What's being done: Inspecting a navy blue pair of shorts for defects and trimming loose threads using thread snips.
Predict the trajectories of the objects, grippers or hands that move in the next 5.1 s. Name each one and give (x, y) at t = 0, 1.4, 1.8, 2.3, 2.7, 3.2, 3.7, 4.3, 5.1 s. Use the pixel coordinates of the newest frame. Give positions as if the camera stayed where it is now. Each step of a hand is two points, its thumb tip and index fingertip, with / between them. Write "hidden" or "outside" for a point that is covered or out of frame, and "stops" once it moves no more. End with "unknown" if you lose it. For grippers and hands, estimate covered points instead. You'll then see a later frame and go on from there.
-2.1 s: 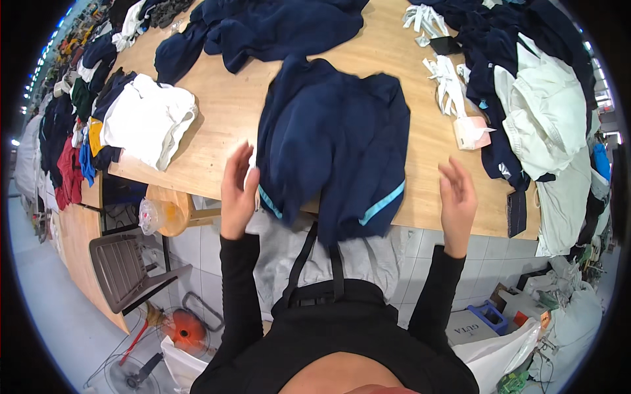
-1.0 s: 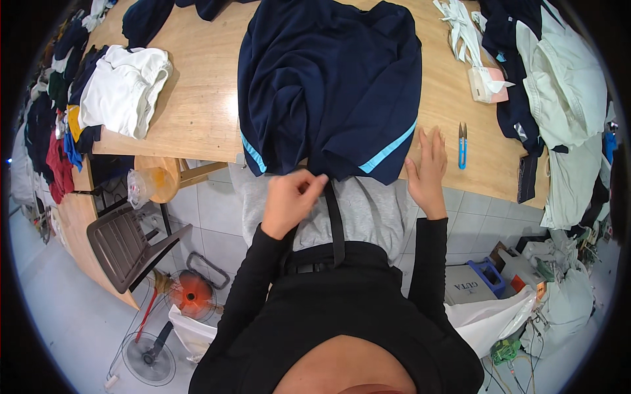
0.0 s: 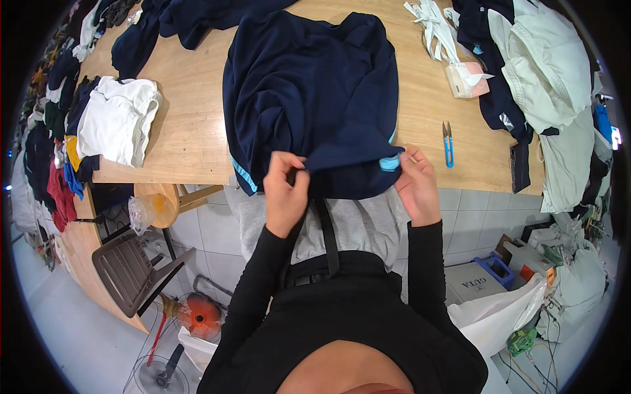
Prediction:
left hand: (309, 167)/(302, 163) (264, 144)/(279, 141) (273, 153)/(287, 151) (271, 149)/(308, 121) (270, 151)/(305, 123) (361, 206)/(368, 174) (270, 136)/(263, 128) (297, 163)/(297, 162) (250, 185)/(236, 155)
right hand: (403, 156)/(400, 149) (426, 147)/(423, 132) (427, 148)/(422, 128) (426, 141)/(419, 116) (426, 140)/(418, 116) (427, 140)/(418, 116) (425, 138)/(417, 115) (318, 169)/(324, 149) (332, 162)/(329, 159)

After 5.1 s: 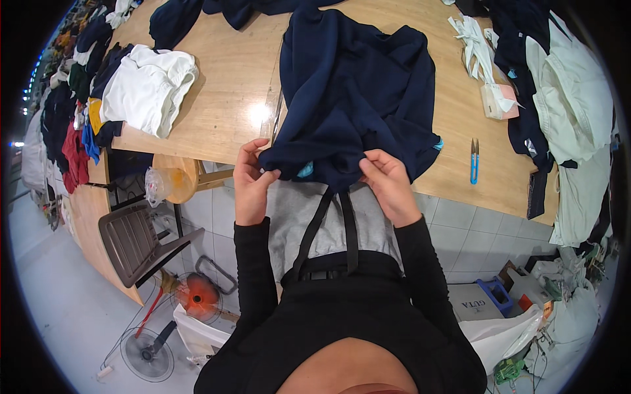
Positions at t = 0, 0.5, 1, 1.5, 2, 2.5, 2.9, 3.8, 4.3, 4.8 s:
navy shorts with light blue trim: (353, 101) (357, 100) (357, 93) (356, 92) (357, 91) (350, 105) (344, 97) (335, 220) hidden hidden
left hand: (279, 173)/(268, 141) (260, 153)/(262, 146) (258, 144)/(259, 119) (277, 147)/(272, 117) (263, 149)/(262, 127) (252, 165)/(245, 159) (281, 186)/(293, 169) (332, 191)/(340, 172) (260, 201)/(290, 147) unknown
right hand: (363, 161)/(360, 157) (394, 164)/(400, 152) (420, 145)/(425, 138) (422, 146)/(426, 138) (423, 147)/(425, 136) (377, 187)/(371, 174) (395, 142)/(395, 132) (341, 207)/(341, 163) unknown

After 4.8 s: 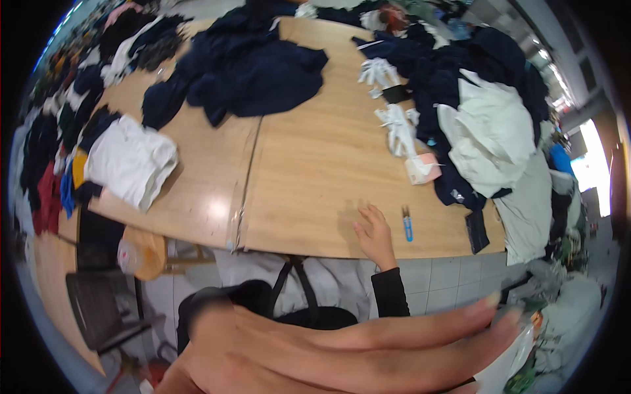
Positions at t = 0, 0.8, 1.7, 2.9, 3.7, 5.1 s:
navy shorts with light blue trim: hidden hidden (293, 100) (273, 174) (275, 211) (280, 177)
right hand: (359, 223)/(363, 211) (315, 239)/(341, 197) (311, 242)/(338, 201) (324, 247)/(328, 218) (335, 221)/(327, 208) (349, 241)/(356, 213)

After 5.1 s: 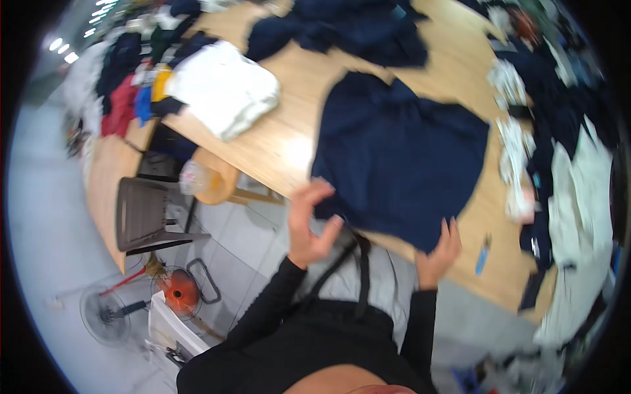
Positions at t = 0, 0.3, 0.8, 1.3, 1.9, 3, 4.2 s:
left hand: (334, 219)/(330, 195) (138, 312)/(237, 305) (126, 299)/(254, 335) (161, 262)/(268, 321) (134, 301)/(260, 327) (124, 316)/(262, 342) (126, 323)/(262, 345)

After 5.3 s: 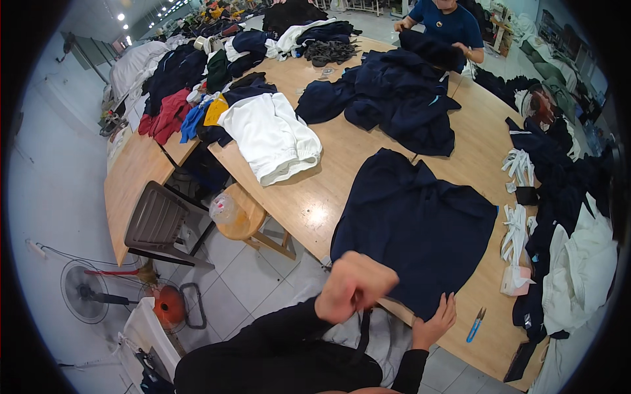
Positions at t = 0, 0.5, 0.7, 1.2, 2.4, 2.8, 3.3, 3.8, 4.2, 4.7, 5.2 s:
left hand: (338, 271)/(346, 300) (351, 271)/(362, 256) (358, 254)/(370, 239) (338, 253)/(330, 223) (326, 257)/(321, 252) (357, 266)/(351, 265) (343, 267)/(336, 240) (333, 249)/(339, 231) (348, 270)/(359, 252) (356, 254)/(359, 247) (331, 266)/(331, 259)
right hand: (425, 317)/(445, 295) (434, 318)/(449, 294) (444, 317)/(464, 292) (432, 302)/(449, 283) (432, 304)/(449, 283) (431, 304)/(449, 284) (430, 307)/(450, 285) (434, 307)/(450, 284) (438, 308)/(455, 292) (448, 298)/(466, 286) (430, 315)/(448, 308)

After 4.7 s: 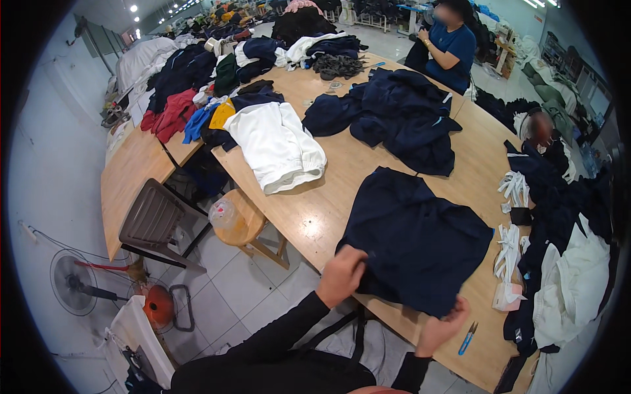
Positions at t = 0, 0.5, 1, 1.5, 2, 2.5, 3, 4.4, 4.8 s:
navy shorts with light blue trim: (414, 240) (409, 254) (410, 258) (409, 256) (412, 257) (417, 254) (409, 258) (398, 281) (401, 279)
left hand: (357, 264)/(360, 258) (330, 276)/(331, 268) (345, 277)/(341, 263) (344, 265)/(341, 266) (359, 281)/(367, 276) (353, 270)/(376, 253) (339, 277)/(336, 268) (313, 256)/(320, 253) (318, 257)/(325, 249)
right hand: (442, 311)/(460, 299) (423, 327)/(442, 320) (419, 332)/(439, 326) (425, 319)/(437, 310) (427, 320)/(438, 311) (442, 319)/(453, 299) (423, 330)/(436, 321) (478, 341)/(472, 331) (477, 341)/(472, 331)

